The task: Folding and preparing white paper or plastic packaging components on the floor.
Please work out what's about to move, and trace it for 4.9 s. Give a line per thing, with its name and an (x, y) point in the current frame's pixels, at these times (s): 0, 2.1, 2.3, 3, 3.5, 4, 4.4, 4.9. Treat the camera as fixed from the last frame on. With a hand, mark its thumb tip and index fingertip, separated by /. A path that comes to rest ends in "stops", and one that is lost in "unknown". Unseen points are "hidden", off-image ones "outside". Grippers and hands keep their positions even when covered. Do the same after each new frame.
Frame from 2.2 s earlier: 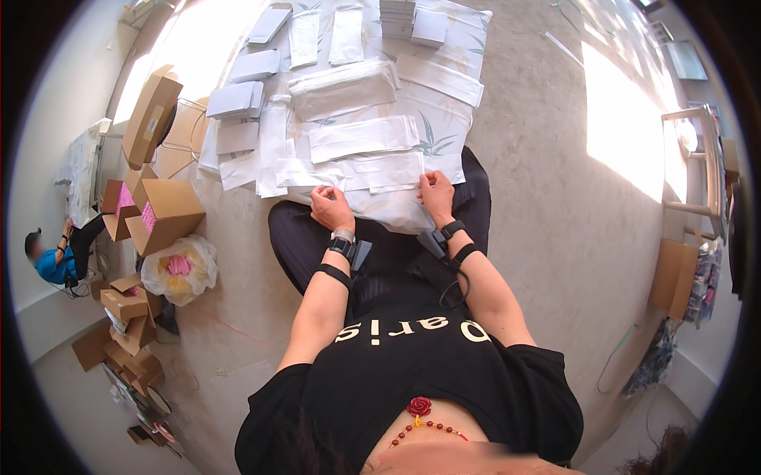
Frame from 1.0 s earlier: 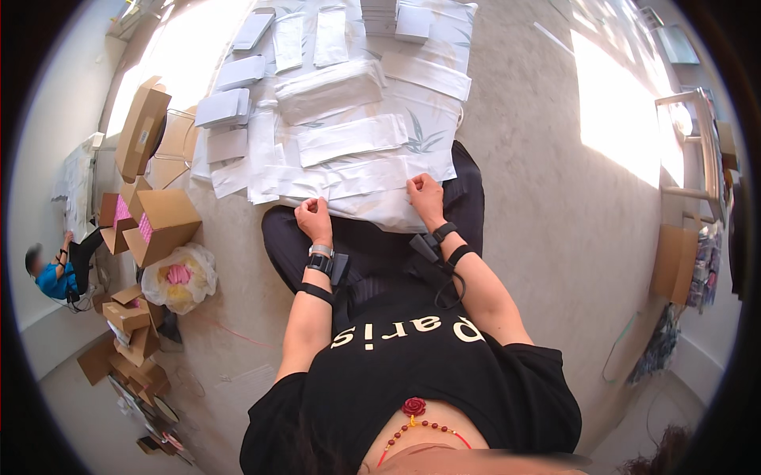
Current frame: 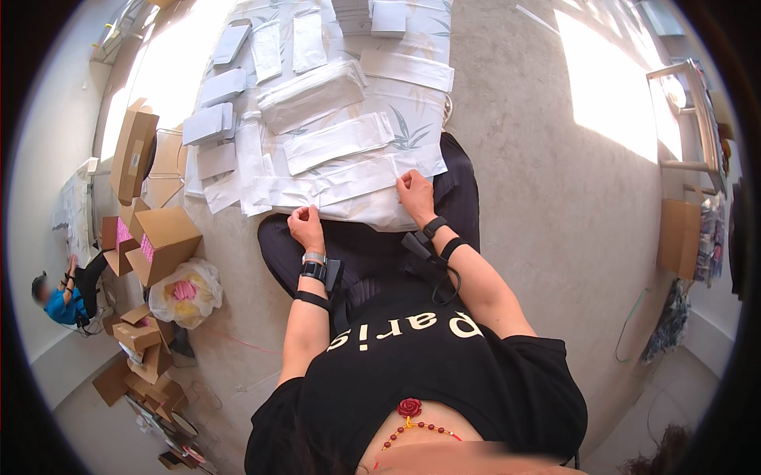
thin white paper strip: (419, 160) (388, 163) (376, 165) (372, 175) stops
left hand: (312, 205)/(307, 210) (396, 184)/(391, 161) (370, 171)/(371, 165) (350, 178)/(344, 184) (350, 179)/(343, 184) (352, 179)/(344, 184) (352, 179)/(345, 184) (350, 182)/(339, 180)
right hand: (398, 180)/(402, 183) (398, 158)/(400, 154) (382, 165)/(384, 160) (416, 164)/(413, 161) (396, 156)/(389, 152) stops

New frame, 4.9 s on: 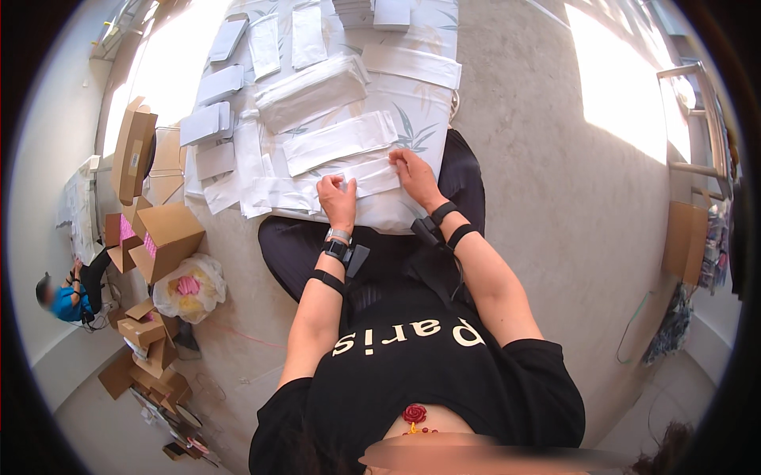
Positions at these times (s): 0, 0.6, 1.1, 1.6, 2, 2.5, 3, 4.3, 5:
thin white paper strip: (314, 190) (314, 190) (314, 190) (314, 190) (314, 190) (321, 188) (309, 194) (365, 168) (384, 169)
left hand: (352, 182)/(341, 180) (392, 199)/(395, 172) (398, 207)/(402, 181) (396, 219)/(392, 190) (362, 212)/(353, 190) (268, 192)/(251, 191) (269, 182)/(262, 184) (333, 200)/(323, 194) (338, 201)/(330, 192)
right hand: (399, 162)/(393, 155) (403, 160)/(395, 155) (402, 160)/(395, 155) (405, 158)/(396, 151) (370, 196)/(361, 175) (363, 197)/(353, 177) (349, 199)/(346, 173) (403, 146)/(403, 143) (436, 152)/(436, 153)

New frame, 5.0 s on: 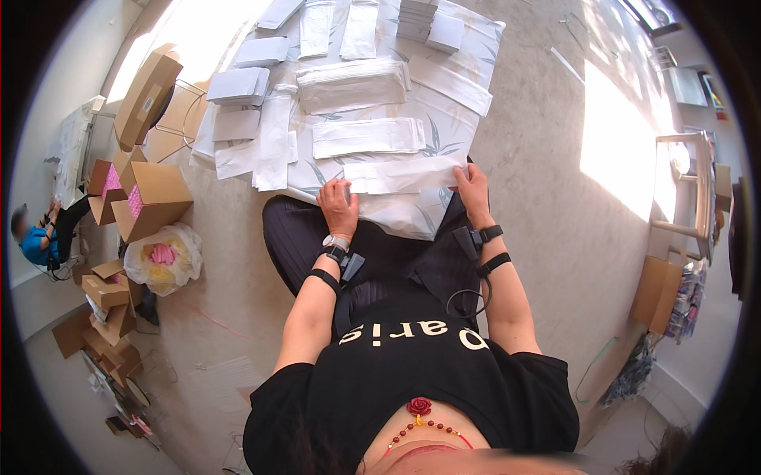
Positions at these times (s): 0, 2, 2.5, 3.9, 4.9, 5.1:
thin white paper strip: (404, 173) (403, 175) (430, 171) stops
left hand: (351, 194)/(347, 184) (352, 194)/(351, 184) (354, 194)/(354, 185) (354, 194)/(354, 185) (341, 186)/(337, 183) (335, 183)/(331, 182)
right hand: (455, 168)/(454, 170) (404, 184)/(401, 170) (417, 171)/(422, 156) (460, 171)/(466, 154) (379, 187)/(376, 169) (376, 190)/(373, 168)

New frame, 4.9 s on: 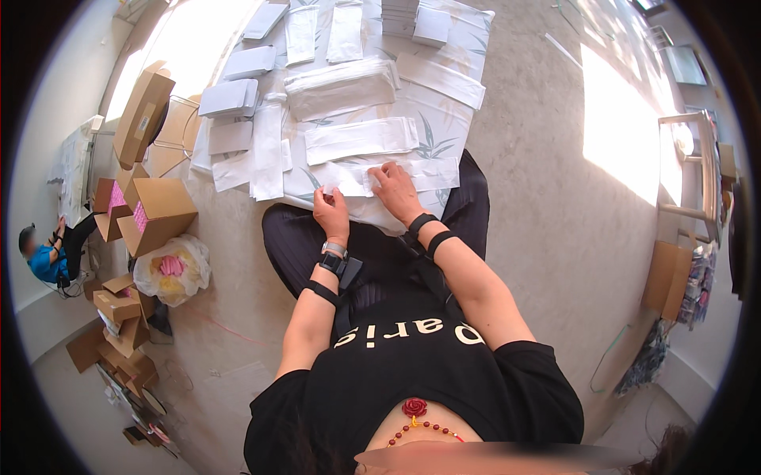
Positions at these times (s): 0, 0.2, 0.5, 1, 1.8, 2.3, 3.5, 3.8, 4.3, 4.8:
thin white paper strip: (346, 182) (340, 183) (343, 181) (352, 178) (384, 180) hidden hidden hidden hidden hidden
left hand: (337, 190)/(332, 188) (331, 188)/(327, 187) (339, 189)/(337, 183) (350, 186)/(351, 182) (393, 192)/(378, 176) (360, 184)/(357, 173) (367, 194)/(365, 170) (367, 196)/(363, 171) (366, 196)/(363, 171) (370, 178)/(368, 161)
right hand: (375, 189)/(371, 171) (372, 192)/(367, 171) (370, 196)/(366, 170) (369, 196)/(364, 169) (407, 178)/(413, 171) (412, 179)/(416, 169) (413, 179)/(416, 167) (406, 177)/(407, 163) (405, 172)/(408, 159) (391, 184)/(387, 173)

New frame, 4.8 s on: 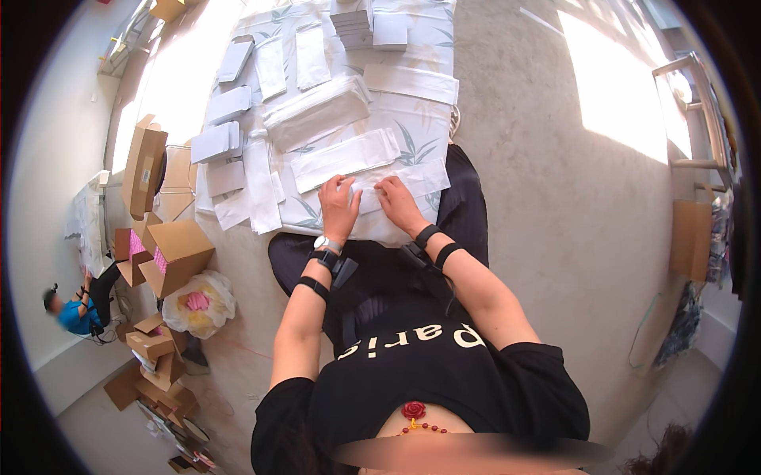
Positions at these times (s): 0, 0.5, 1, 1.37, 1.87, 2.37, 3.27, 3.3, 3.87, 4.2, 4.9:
thin white paper strip: hidden hidden hidden hidden hidden (330, 165) (333, 141) (325, 142) (287, 181) (335, 191) (334, 189)
left hand: (360, 194)/(355, 178) (377, 157)/(373, 156) (363, 152)/(359, 153) (378, 157)/(373, 154) (375, 156)/(373, 154) (371, 154)/(368, 152) (323, 146)/(325, 142) (313, 149)/(315, 144) (282, 189)/(278, 177) (332, 193)/(331, 187) (335, 202)/(335, 196)

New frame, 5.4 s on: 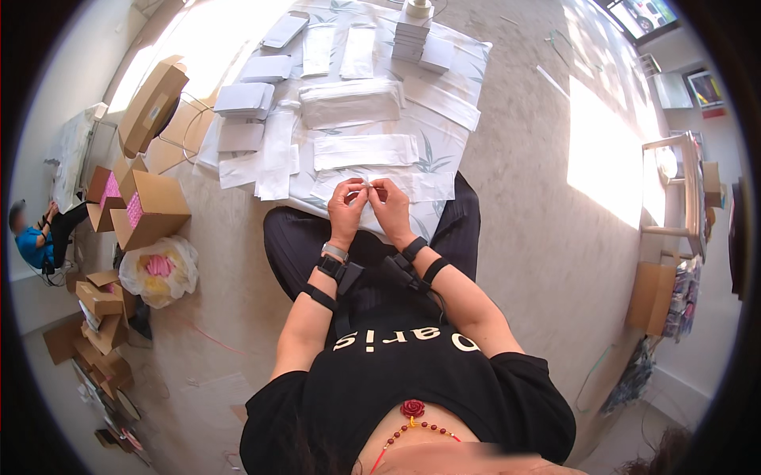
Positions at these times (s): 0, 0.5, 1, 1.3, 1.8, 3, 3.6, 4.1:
thin white paper strip: (413, 186) (413, 186) (413, 186) (413, 186) (413, 186) (413, 186) (413, 186) (430, 186)
thin white paper strip: (367, 186) (365, 183) (344, 186) (346, 185) (347, 188) stops
left hand: (364, 190)/(364, 187) (341, 185)/(342, 182) (287, 193)/(283, 197) (322, 198)/(299, 193) (321, 201)/(302, 201) (321, 200)/(314, 209) (321, 203)/(314, 211) (396, 196)/(395, 184)
right hand: (369, 189)/(372, 185) (387, 188)/(386, 186) (401, 193)/(400, 192) (404, 193)/(404, 195) (407, 195)/(408, 198) (409, 197)/(411, 200) (409, 198)/(411, 201) (441, 184)/(454, 174)

